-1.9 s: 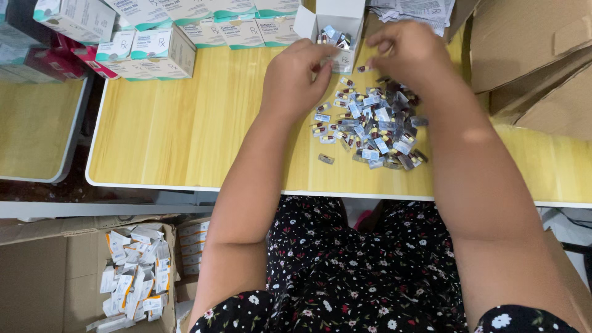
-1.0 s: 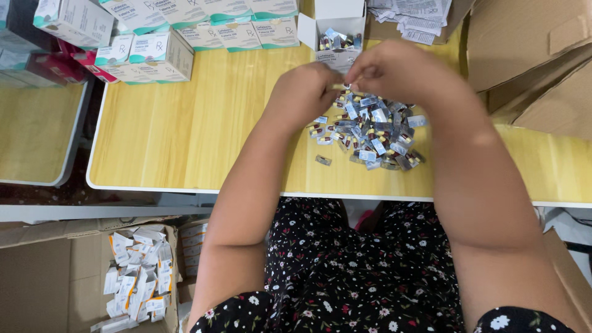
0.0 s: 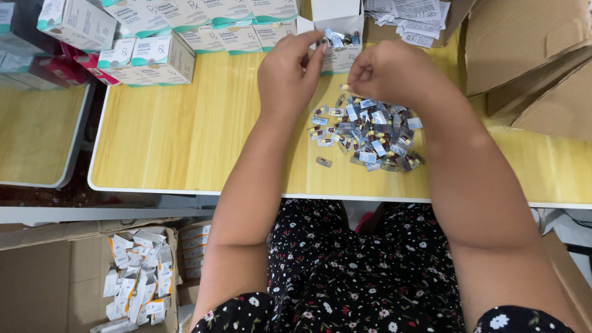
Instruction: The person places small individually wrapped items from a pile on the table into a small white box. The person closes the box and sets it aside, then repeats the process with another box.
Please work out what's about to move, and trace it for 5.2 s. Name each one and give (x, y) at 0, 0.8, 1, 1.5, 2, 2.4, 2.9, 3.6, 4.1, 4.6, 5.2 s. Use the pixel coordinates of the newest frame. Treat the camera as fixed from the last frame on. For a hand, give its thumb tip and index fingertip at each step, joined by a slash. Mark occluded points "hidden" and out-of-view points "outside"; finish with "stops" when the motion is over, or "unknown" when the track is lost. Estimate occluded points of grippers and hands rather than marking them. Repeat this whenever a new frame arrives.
blister-wrapped capsule: (337, 112) (336, 111) (334, 111) (331, 21) hidden hidden hidden hidden hidden hidden hidden
left hand: (324, 48)/(321, 36) (320, 114)/(316, 107) (318, 114)/(315, 108) (324, 32)/(324, 16) (346, 98)/(334, 78) (354, 108)/(346, 97) (352, 82)/(348, 70) (344, 2)/(333, 2) (338, 90)/(331, 83) (340, 118)/(342, 109) (331, 29)/(326, 25)
right hand: (357, 92)/(357, 84) (348, 106)/(344, 99) (348, 99)/(344, 94) (369, 53)/(365, 47) (358, 98)/(360, 85) (351, 53)/(359, 37) (338, 20)/outside (352, 112)/(347, 89) (347, 37)/(347, 32) (369, 97)/(364, 70) (358, 80)/(356, 70)

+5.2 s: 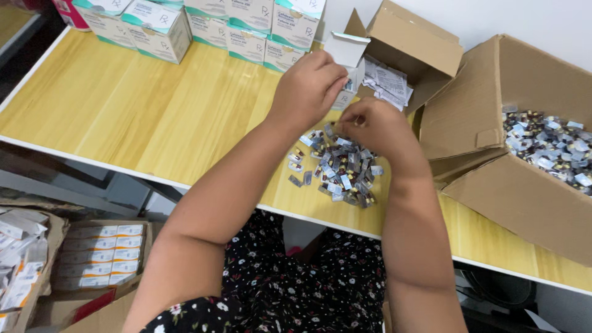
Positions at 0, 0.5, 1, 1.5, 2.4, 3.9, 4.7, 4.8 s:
blister-wrapped capsule: (306, 141) (316, 137) (347, 96) hidden hidden hidden hidden hidden
blister-wrapped capsule: hidden hidden (347, 130) (354, 105) (354, 72) hidden hidden hidden
left hand: (343, 80)/(340, 75) (310, 157)/(319, 133) (340, 105)/(343, 91) (346, 103)/(342, 81) (333, 81)/(338, 59) (345, 106)/(340, 98) (326, 80)/(329, 68) (325, 78)/(328, 66)
right hand: (342, 128)/(343, 120) (353, 116)/(360, 94) (348, 136)/(351, 120) (351, 110)/(351, 108) (351, 73)/(360, 54) (354, 105)/(345, 83) (358, 86)/(354, 77) (358, 92)/(354, 86)

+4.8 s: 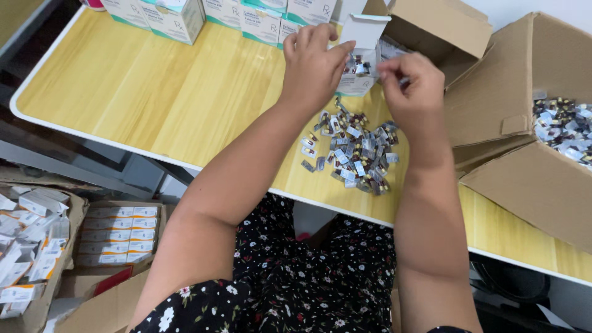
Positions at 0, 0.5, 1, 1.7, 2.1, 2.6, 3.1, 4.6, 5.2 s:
blister-wrapped capsule: hidden (345, 117) (341, 116) (366, 81) hidden hidden hidden hidden hidden
blister-wrapped capsule: hidden hidden hidden (358, 120) (356, 122) (372, 90) hidden hidden hidden
left hand: (348, 59)/(352, 47) (346, 97)/(342, 92) (338, 124)/(343, 112) (361, 84)/(358, 82) (343, 99)/(346, 97) (323, 120)/(332, 112) (335, 116)/(351, 104) (332, 128)/(334, 122) (346, 64)/(352, 60)
right hand: (382, 75)/(378, 68) (357, 120)/(354, 112) (363, 117)/(361, 111) (371, 120)/(373, 109) (360, 124)/(364, 115) (373, 86)/(372, 82) (354, 124)/(348, 116) (352, 135)/(354, 122) (360, 100)/(361, 95)

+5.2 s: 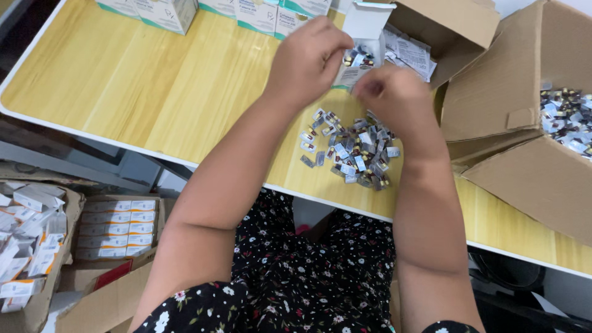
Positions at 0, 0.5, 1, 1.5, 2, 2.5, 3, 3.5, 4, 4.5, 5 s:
blister-wrapped capsule: hidden (369, 112) (373, 55) hidden hidden hidden hidden hidden hidden hidden hidden
blister-wrapped capsule: hidden hidden (355, 104) (355, 103) (355, 89) hidden hidden hidden hidden hidden hidden
left hand: (341, 51)/(347, 46) (330, 125)/(335, 111) (335, 121)/(337, 119) (326, 119)/(332, 117) (363, 35)/(371, 17) (314, 114)/(317, 99) (316, 113)/(323, 110) (324, 110)/(332, 111) (319, 123)/(332, 111) (328, 107)/(339, 95) (348, 66)/(352, 64)
right hand: (357, 90)/(358, 84) (372, 119)/(375, 107) (372, 57)/(382, 47) (359, 108)/(365, 98) (358, 89)/(362, 84) (391, 130)/(401, 117) (367, 216)/(372, 194) (403, 202)/(401, 166) (355, 134)/(353, 127) (379, 53)/(398, 20) (380, 113)/(381, 97)

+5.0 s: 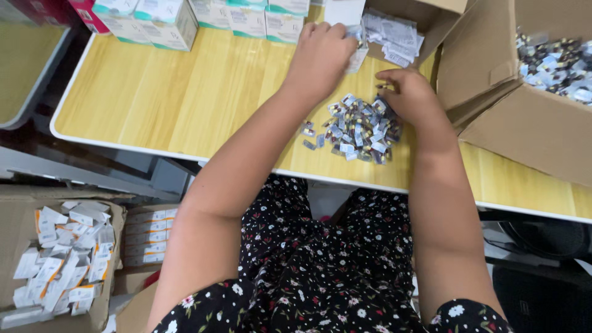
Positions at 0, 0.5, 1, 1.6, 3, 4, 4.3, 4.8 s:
blister-wrapped capsule: hidden hidden hidden (311, 125) (311, 125) (310, 119) (345, 29) hidden
left hand: (341, 54)/(344, 52) (332, 92)/(328, 90) (332, 114)/(334, 103) (341, 68)/(339, 55) (336, 45)/(337, 21) (309, 122)/(308, 117) (341, 39)/(340, 23) (330, 98)/(322, 91)
right hand: (381, 94)/(380, 78) (354, 100)/(353, 94) (378, 26)/(385, 11) (358, 106)/(357, 99) (345, 104)/(342, 99) (335, 112)/(334, 104) (337, 116)/(338, 112) (361, 55)/(358, 51)

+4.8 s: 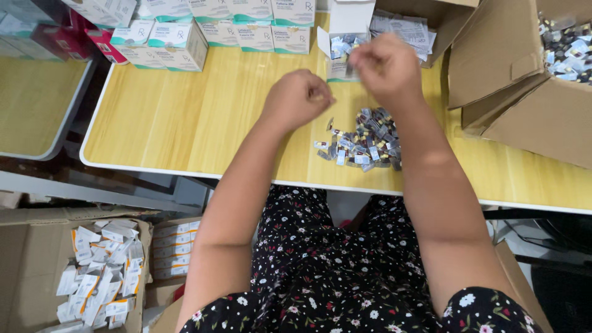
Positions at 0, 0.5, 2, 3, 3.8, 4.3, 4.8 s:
blister-wrapped capsule: hidden hidden hidden hidden (360, 128) (359, 127) (347, 49)
left hand: (333, 104)/(324, 97) (336, 122)/(327, 118) (329, 133)/(333, 114) (331, 60)/(328, 54) (349, 129)/(356, 121) (348, 134)/(349, 122) (346, 56)/(346, 47)
right hand: (360, 58)/(357, 55) (377, 97)/(373, 92) (382, 42)/(385, 36) (353, 89)/(350, 87) (371, 133)/(372, 125) (383, 42)/(385, 23) (373, 78)/(381, 82)

